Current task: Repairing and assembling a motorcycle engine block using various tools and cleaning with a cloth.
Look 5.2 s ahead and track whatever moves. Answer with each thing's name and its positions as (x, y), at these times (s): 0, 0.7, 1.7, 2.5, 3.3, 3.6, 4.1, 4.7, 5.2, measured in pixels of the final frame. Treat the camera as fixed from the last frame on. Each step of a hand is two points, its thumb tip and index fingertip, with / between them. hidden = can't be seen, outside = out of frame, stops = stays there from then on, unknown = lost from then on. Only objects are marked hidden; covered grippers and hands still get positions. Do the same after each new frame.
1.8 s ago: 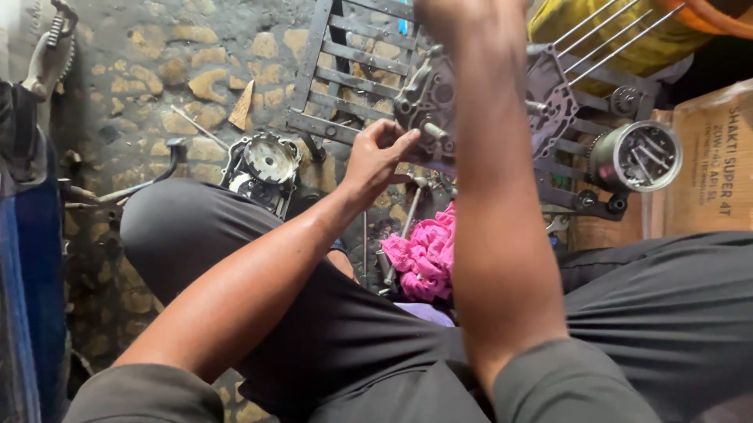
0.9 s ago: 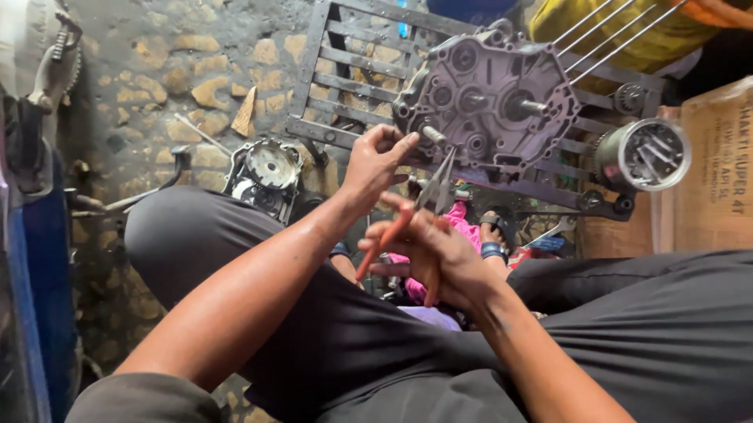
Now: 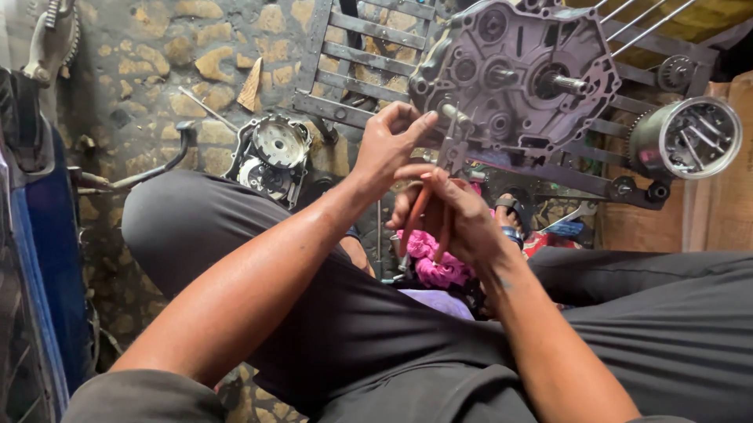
red-handled circlip pliers: (438, 188) (395, 192) stops
pink cloth: (433, 256) (445, 243) (454, 122) (448, 139) (443, 145) (447, 157) (443, 229) stops
grey engine block with long studs: (515, 80) (515, 80) (515, 80) (515, 80) (515, 80) (515, 80) (524, 48) (553, 14) (543, 47)
left hand: (432, 116)/(423, 124) (432, 113)/(423, 122) (429, 108)/(423, 114) (430, 106)/(420, 112) (433, 100)/(412, 84) (441, 104)/(417, 89) (431, 96)/(405, 79) (441, 94)/(438, 56) (440, 98)/(435, 74)
right hand: (444, 171)/(405, 180) (458, 253)/(454, 235) (443, 82)/(447, 95) (430, 88)/(446, 107) (425, 98)/(439, 112) (462, 120)/(457, 128) (472, 109)/(480, 107) (467, 98)/(480, 98) (466, 102)/(481, 98)

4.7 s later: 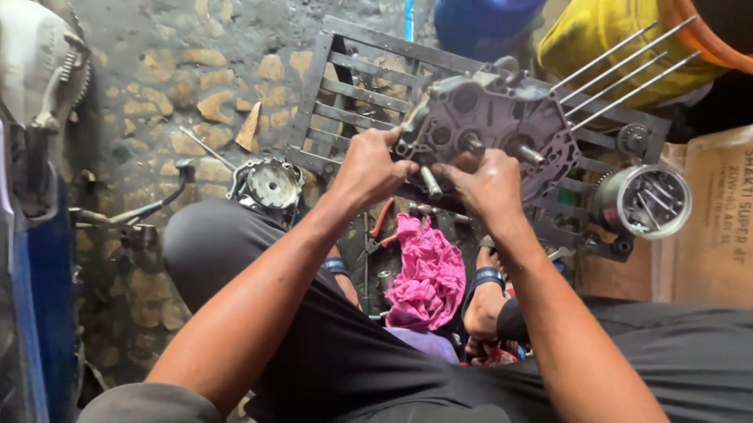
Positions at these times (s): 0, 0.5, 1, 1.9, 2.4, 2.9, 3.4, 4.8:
red-handled circlip pliers: (378, 235) (378, 235) (378, 235) (382, 216) (375, 253) (468, 290) (486, 300) (502, 175)
left hand: (414, 166)/(412, 132) (414, 168)/(410, 147) (413, 170)/(406, 151) (392, 162)/(387, 148) (398, 155)/(386, 153) (431, 153)/(407, 139) (490, 247)/(485, 248) (428, 161)/(413, 129)
right hand: (438, 170)/(451, 168) (438, 172)/(452, 167) (436, 187)/(454, 186) (376, 250)/(374, 232) (379, 257)/(381, 252) (460, 288)/(461, 294) (581, 341)/(497, 282) (549, 213)/(512, 208)

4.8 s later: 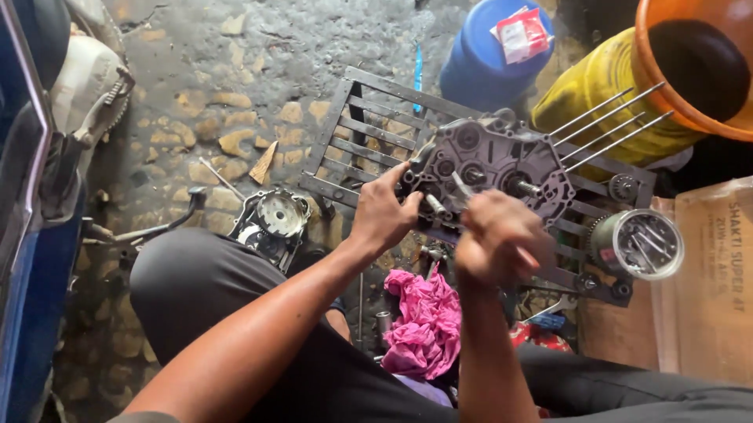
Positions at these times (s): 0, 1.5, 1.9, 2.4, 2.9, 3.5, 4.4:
red-handled circlip pliers: (476, 206) (464, 214) (455, 206) (487, 273) (501, 335) (514, 333) (488, 334)
left hand: (417, 194)/(405, 164) (414, 192)/(405, 161) (415, 189)/(407, 161) (348, 196)/(345, 174) (348, 200)/(341, 182) (344, 191)/(337, 182) (453, 221)/(457, 208)
right hand: (517, 244)/(488, 240) (499, 246)/(476, 244) (493, 232)/(476, 234) (526, 270)/(579, 174) (522, 322)/(520, 239) (591, 291)/(548, 244) (560, 290)/(515, 242)

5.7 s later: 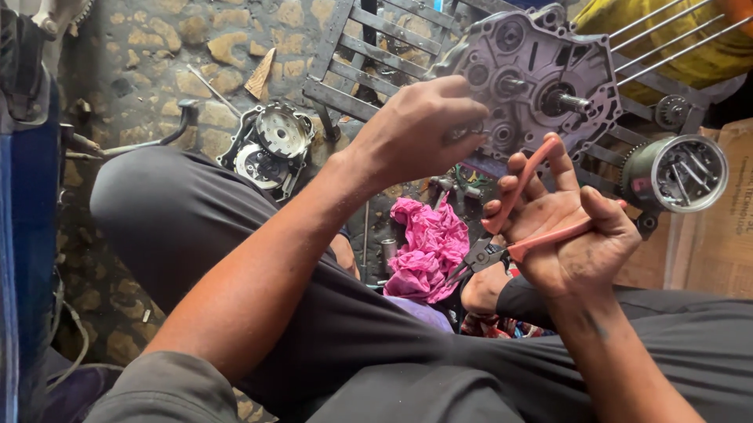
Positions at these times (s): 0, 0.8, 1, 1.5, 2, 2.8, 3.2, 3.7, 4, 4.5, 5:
red-handled circlip pliers: (508, 230) (506, 234) (504, 234) (504, 235) (504, 235) (507, 78) (483, 89) (528, 58) (536, 62) (589, 79) (535, 81)
left hand: (478, 138)/(480, 121) (472, 107)/(478, 107) (482, 107)/(483, 97) (481, 130)/(485, 116) (473, 128)/(480, 112) (450, 113)/(465, 89) (437, 102)/(463, 92) (449, 102)/(474, 90) (467, 96)/(473, 97) (456, 106)/(466, 94) (448, 108)/(470, 93)
right hand: (598, 194)/(552, 140) (593, 196)/(546, 141) (589, 196)/(543, 141) (589, 198)/(543, 144) (588, 197)/(543, 145) (530, 113)/outside (503, 99)/outside (519, 87)/outside (571, 81)/outside (658, 94)/outside (589, 117)/outside

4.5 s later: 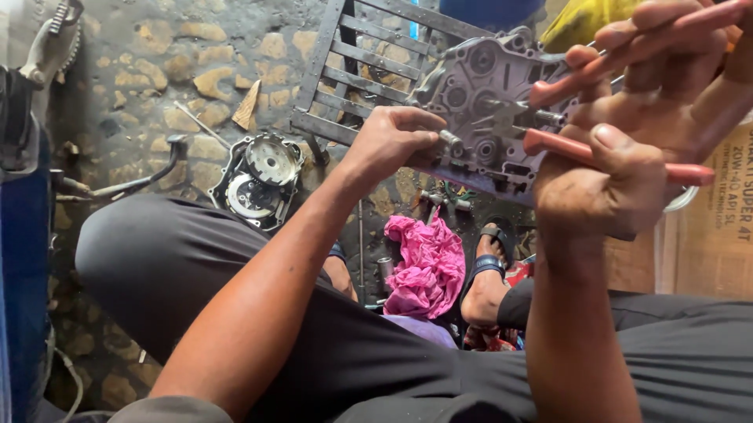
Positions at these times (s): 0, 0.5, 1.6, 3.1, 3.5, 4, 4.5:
red-handled circlip pliers: (553, 118) (505, 122) (470, 123) (469, 105) (463, 99) stops
right hand: (614, 132)/(726, 23) (556, 153)/(661, 47) (494, 126)/(526, 66) (503, 45)/(513, 40) (501, 27)/(504, 24) (503, 21)/(509, 26) (490, 45)/outside

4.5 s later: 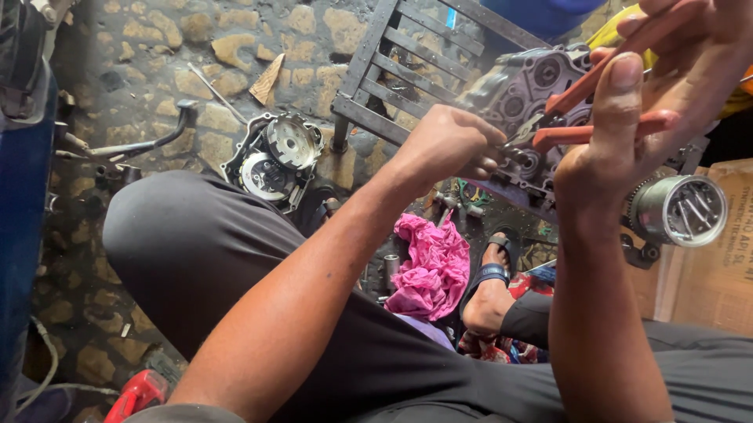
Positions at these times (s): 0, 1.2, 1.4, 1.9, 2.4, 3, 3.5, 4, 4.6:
red-handled circlip pliers: (560, 120) (549, 147) (551, 144) (553, 140) (536, 159) (531, 165) (536, 164) (538, 160) (539, 156)
left hand: (483, 143)/(504, 139) (483, 142)/(505, 139) (484, 142)/(505, 138) (486, 143)/(506, 139) (486, 144)/(504, 140) (486, 140)/(504, 139) (491, 143)/(504, 140) (496, 143)/(503, 137) (500, 143)/(505, 140)
right hand: (622, 66)/(683, 7) (587, 147)/(677, 97) (594, 140)/(690, 84) (584, 161)/(677, 106) (557, 184)/(649, 124) (541, 200)/(629, 128) (542, 225)/(601, 136) (575, 209)/(587, 130) (563, 227)/(608, 107)

